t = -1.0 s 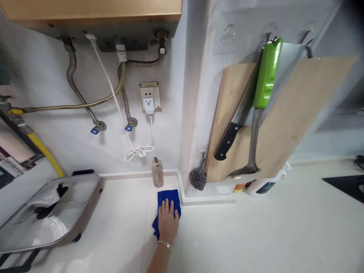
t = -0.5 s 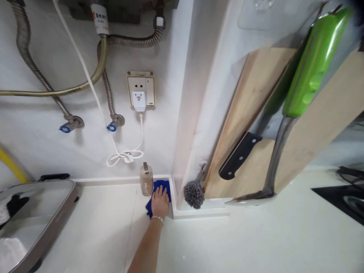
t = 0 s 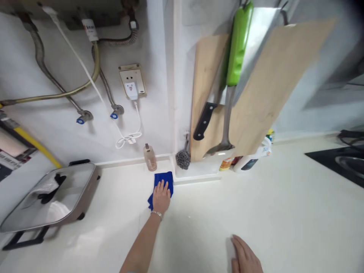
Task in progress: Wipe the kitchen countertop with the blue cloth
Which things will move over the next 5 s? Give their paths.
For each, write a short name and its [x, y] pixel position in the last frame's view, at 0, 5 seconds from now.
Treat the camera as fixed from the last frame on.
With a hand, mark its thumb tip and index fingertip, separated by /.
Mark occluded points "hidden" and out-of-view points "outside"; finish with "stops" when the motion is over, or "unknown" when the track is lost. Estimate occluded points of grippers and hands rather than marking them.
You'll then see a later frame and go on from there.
blue cloth: [162, 188] outside
left hand: [168, 191]/[168, 182] [155, 269]/[147, 263]
right hand: [237, 257]/[232, 239] [171, 261]/[166, 254]

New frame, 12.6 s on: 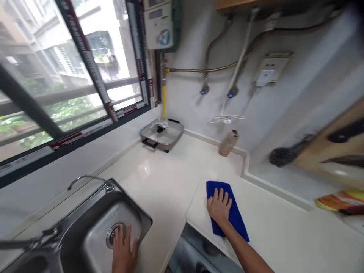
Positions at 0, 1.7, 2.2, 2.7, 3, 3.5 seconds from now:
blue cloth: [226, 209] [146, 159] [153, 155] [139, 184] [154, 202] [168, 234]
right hand: [213, 199]/[218, 190] [138, 160]/[135, 156] [143, 156]/[143, 150] [129, 190]/[124, 183] [144, 211]/[135, 206] [161, 249]/[147, 245]

